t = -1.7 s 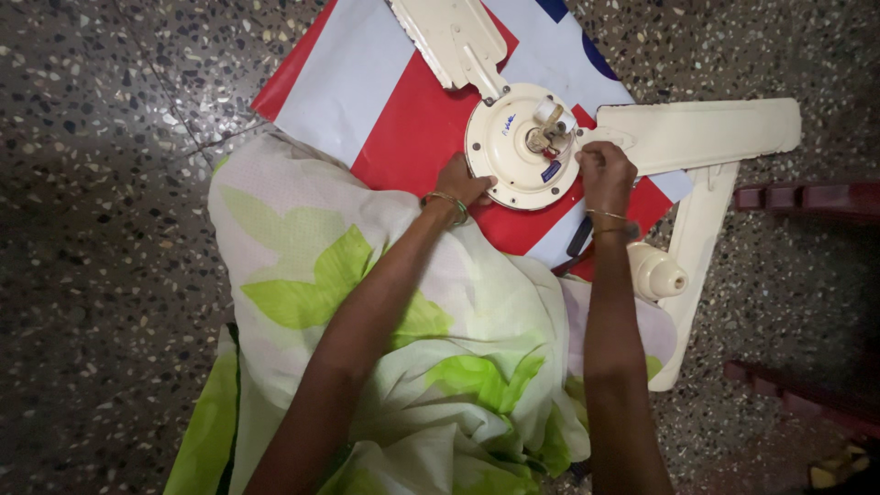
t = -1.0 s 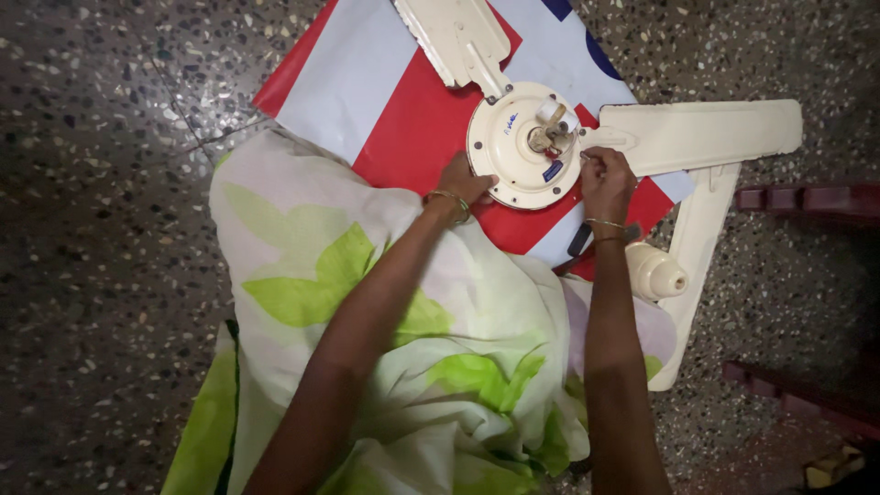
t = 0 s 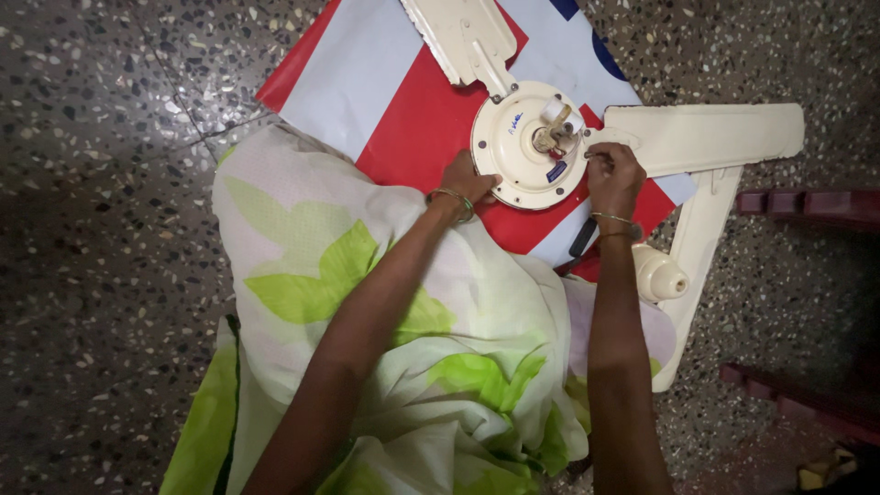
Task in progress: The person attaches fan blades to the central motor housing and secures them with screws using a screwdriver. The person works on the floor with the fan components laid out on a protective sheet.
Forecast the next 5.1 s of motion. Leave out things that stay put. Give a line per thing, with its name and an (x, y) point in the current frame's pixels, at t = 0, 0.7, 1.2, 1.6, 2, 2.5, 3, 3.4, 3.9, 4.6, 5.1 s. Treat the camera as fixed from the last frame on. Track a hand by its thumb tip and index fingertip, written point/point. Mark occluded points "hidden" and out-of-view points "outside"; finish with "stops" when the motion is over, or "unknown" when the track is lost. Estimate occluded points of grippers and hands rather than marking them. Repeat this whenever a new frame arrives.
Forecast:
right hand: (597, 157)/(594, 148) (591, 158)/(593, 148) (589, 157)/(589, 147) (583, 154)/(592, 149) (582, 155)/(593, 149) (595, 155)/(592, 148) (598, 156)/(600, 149) (607, 138)/(609, 151) (601, 145)/(606, 149) (623, 182)/(625, 179) (675, 226)/(678, 220)

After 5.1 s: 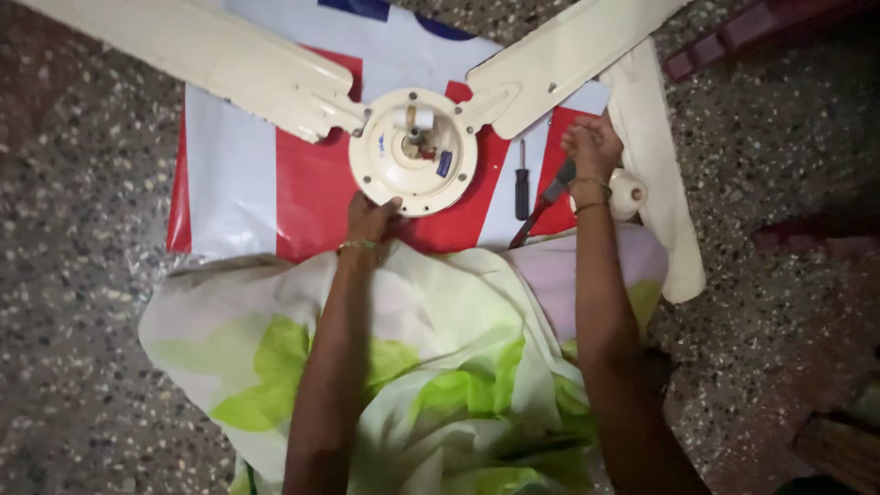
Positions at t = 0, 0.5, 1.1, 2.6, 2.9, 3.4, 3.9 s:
right hand: (579, 128)/(579, 121) (559, 103)/(562, 96) (548, 112)/(543, 102) (535, 150)/(534, 147) (521, 135)/(517, 141) stops

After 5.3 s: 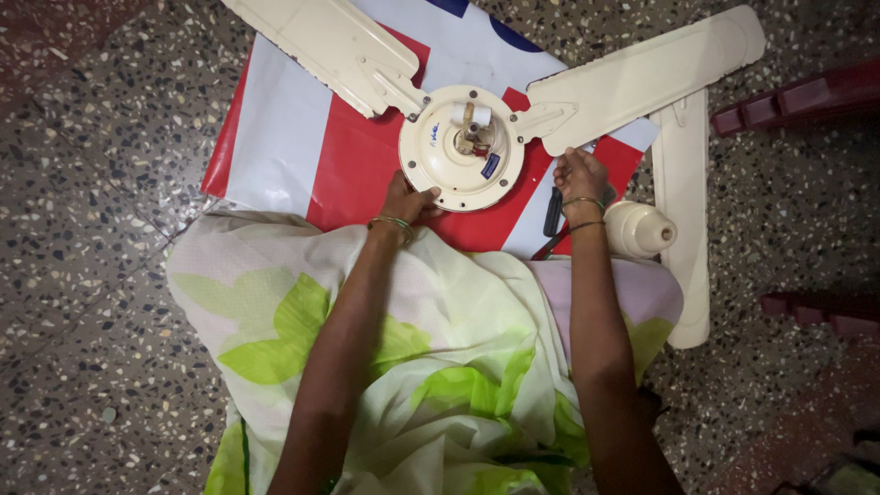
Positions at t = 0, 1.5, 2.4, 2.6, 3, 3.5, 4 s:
right hand: (569, 150)/(566, 154) (548, 146)/(545, 137) (517, 134)/(517, 124) stops

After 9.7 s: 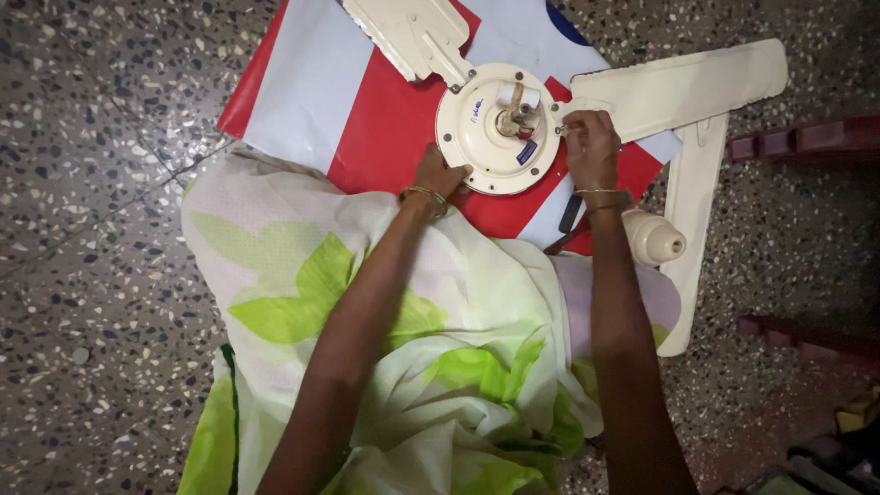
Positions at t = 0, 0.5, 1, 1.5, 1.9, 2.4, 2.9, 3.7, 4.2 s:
right hand: (572, 126)/(568, 117) (567, 131)/(563, 123) (564, 133)/(562, 123) (552, 132)/(565, 120) (561, 129)/(563, 123) stops

